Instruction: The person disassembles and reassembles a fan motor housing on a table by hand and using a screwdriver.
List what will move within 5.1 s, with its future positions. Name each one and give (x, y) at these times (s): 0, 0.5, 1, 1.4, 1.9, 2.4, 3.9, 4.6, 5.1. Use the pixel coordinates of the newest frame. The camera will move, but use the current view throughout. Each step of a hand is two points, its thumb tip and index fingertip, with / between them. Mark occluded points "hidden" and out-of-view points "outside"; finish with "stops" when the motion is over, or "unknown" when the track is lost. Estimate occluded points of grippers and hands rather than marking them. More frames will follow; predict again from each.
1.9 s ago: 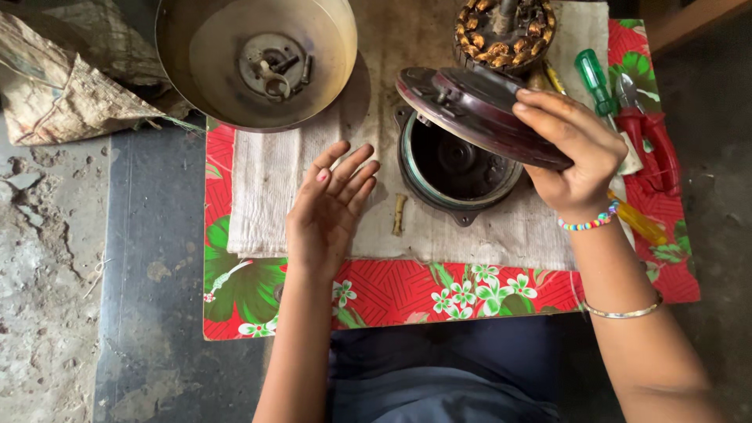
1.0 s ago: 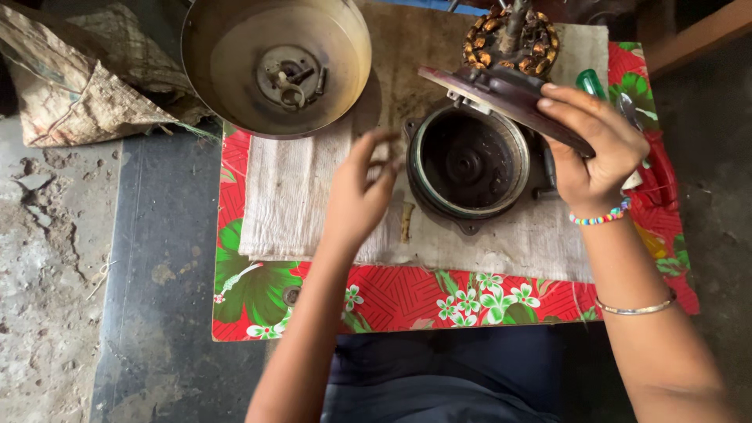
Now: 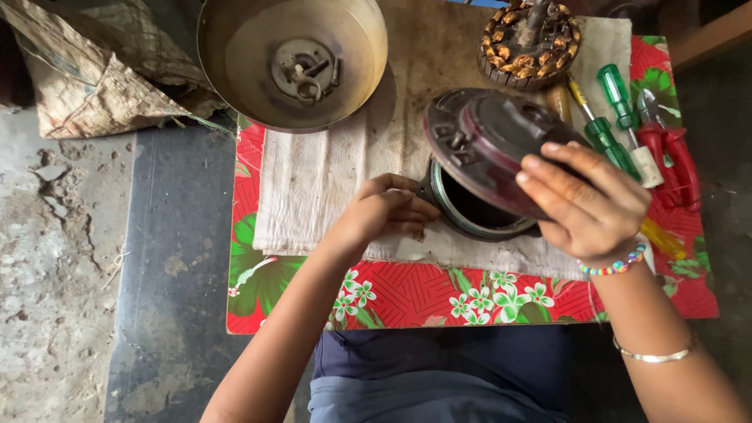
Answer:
maroon round motor housing cover: (508, 150) (503, 167) (495, 167) (491, 163) (490, 164) (492, 169) (494, 170) (483, 169) (496, 165)
left hand: (405, 191)/(415, 190) (401, 196)/(396, 170) (415, 190)/(401, 166) (424, 198)/(409, 166) (423, 195)/(402, 167) (328, 167)/(330, 153) (411, 163)/(409, 150) (386, 165)/(409, 161) (393, 169)/(408, 161)
right hand: (542, 192)/(524, 171) (506, 221)/(486, 219) (502, 236)/(483, 222) (512, 209)/(515, 191) (456, 178)/(446, 162) (448, 177)/(438, 166) (578, 165)/(580, 133) (434, 191)/(427, 179) (441, 187)/(435, 178)

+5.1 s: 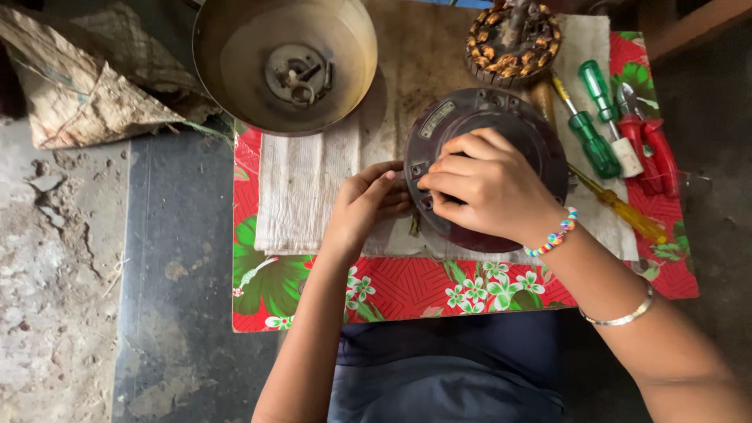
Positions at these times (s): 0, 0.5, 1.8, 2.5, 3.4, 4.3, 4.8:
maroon round motor housing cover: (485, 168) (493, 170) (490, 189) (489, 191) (484, 178) stops
left hand: (389, 174)/(403, 166) (387, 177)/(403, 169) (383, 200)/(386, 184) (383, 214)/(393, 184) (394, 202)/(401, 176) (390, 210)/(403, 180) (402, 207)/(404, 180)
right hand: (434, 190)/(429, 182) (441, 201)/(434, 193) (440, 209)/(431, 199) (431, 216)/(426, 202) (453, 184)/(444, 172) (446, 193)/(438, 183) (435, 206)/(428, 189)

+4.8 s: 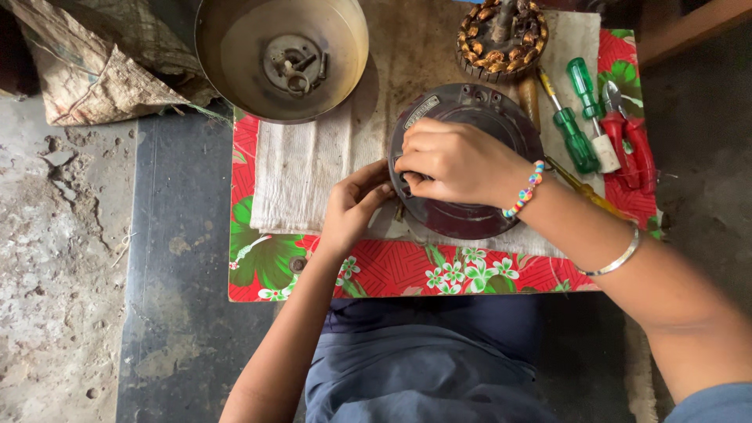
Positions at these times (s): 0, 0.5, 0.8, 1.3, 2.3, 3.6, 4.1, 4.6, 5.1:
left hand: (387, 187)/(391, 162) (388, 183)/(391, 161) (382, 176)/(387, 156) (370, 172)/(387, 161) (362, 179)/(364, 151) (376, 167)/(386, 155) (400, 160)/(402, 151) (388, 165)/(390, 151) (391, 178)/(380, 148)
right hand: (412, 184)/(407, 168) (406, 184)/(401, 170) (405, 177)/(397, 166) (400, 171)/(403, 166) (394, 192)/(382, 176) (503, 87)/(498, 61) (545, 124)/(546, 99) (560, 128)/(563, 102) (418, 174)/(407, 156)

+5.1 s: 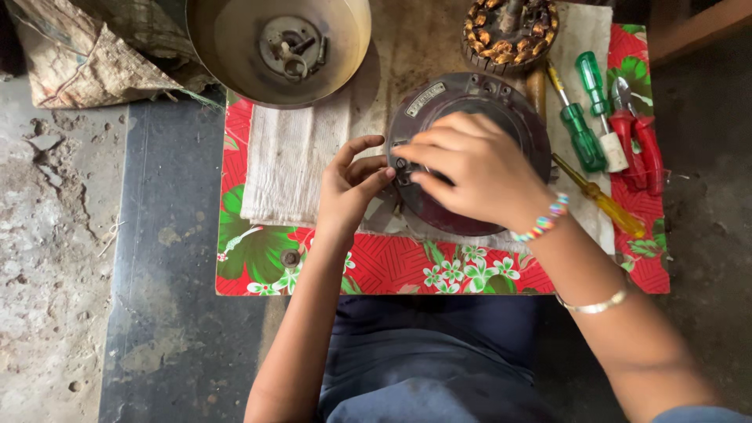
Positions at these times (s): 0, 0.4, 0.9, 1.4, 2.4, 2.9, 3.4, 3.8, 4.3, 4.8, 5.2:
small dark metal screw: (401, 163) (408, 153) (417, 140) (418, 138) (399, 153) (397, 156) (402, 161) (405, 165) (409, 170) hidden hidden
left hand: (390, 173)/(380, 141) (389, 174)/(371, 140) (391, 177)/(362, 163) (390, 176)/(359, 159) (388, 168)/(354, 153) (387, 168)/(358, 155) (388, 172)/(361, 157) (388, 175)/(362, 160) stops
right hand: (420, 171)/(409, 152) (429, 135)/(427, 122) (430, 137)/(424, 126) (432, 137)/(426, 125) (407, 157)/(400, 148) (403, 163)/(401, 153) (414, 168)/(408, 162) (409, 182)/(410, 171) (418, 181)/(405, 164) (414, 181)/(413, 174) (413, 181)/(413, 175)

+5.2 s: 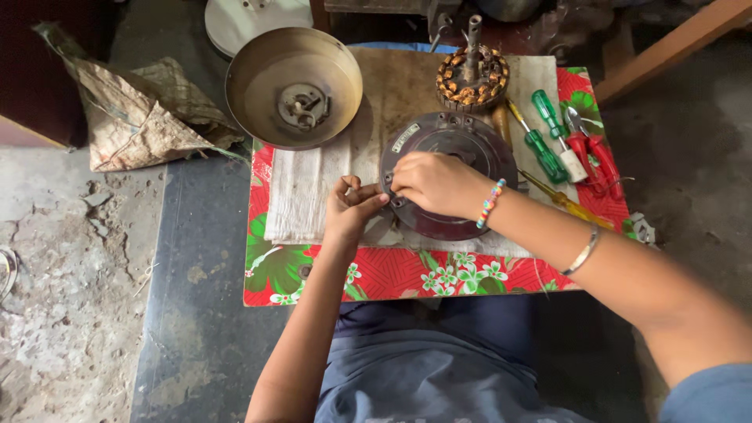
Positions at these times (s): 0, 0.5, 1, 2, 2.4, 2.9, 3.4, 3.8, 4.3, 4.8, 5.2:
left hand: (381, 197)/(359, 186) (379, 191)/(356, 184) (379, 191)/(353, 184) (379, 190)/(353, 183) (376, 190)/(350, 182) (377, 192)/(350, 181) (363, 206)/(350, 176) (358, 204)/(353, 168) (360, 192)/(363, 161) (348, 179)/(387, 151) (344, 168)/(390, 144)
right hand: (398, 190)/(398, 186) (392, 186)/(395, 182) (393, 182)/(396, 181) (393, 187)/(394, 176) (386, 186)/(396, 175) (391, 187)/(393, 178) (395, 186)/(388, 177) (399, 222)/(390, 158) (539, 172)/(529, 147) (526, 176)/(520, 152) (515, 177)/(515, 148)

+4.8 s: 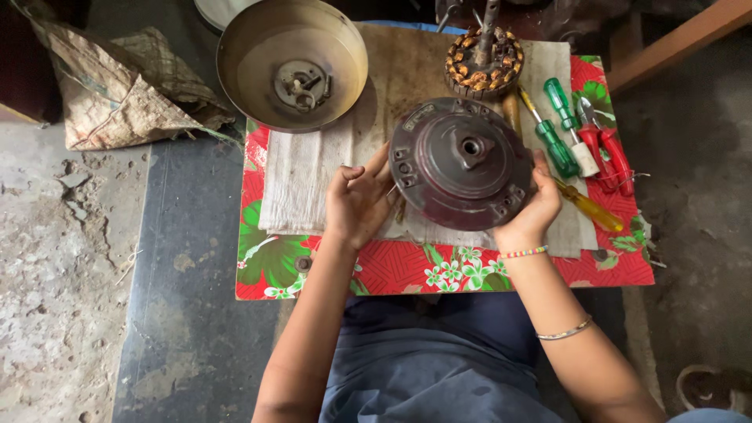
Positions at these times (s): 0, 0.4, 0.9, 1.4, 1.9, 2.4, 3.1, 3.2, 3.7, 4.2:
maroon round motor housing cover: (462, 162) (460, 158) (462, 141) (467, 128) (462, 143) (451, 161) stops
dark motor housing base with metal ring: hidden hidden (456, 175) (462, 159) (457, 180) hidden hidden hidden hidden hidden
left hand: (358, 168)/(398, 140) (354, 157)/(401, 133) (314, 113)/(403, 117) (314, 84)/(403, 112) (316, 104)/(401, 118) (344, 140)/(388, 130) (385, 159)/(392, 139) stops
right hand: (541, 170)/(535, 146) (528, 171)/(527, 141) (533, 149)/(525, 127) (540, 128)/(524, 115) (536, 146)/(523, 126) (517, 178)/(519, 148) (524, 161)/(538, 134) (502, 157)/(512, 130) (497, 153)/(496, 133) (500, 154)/(500, 133)

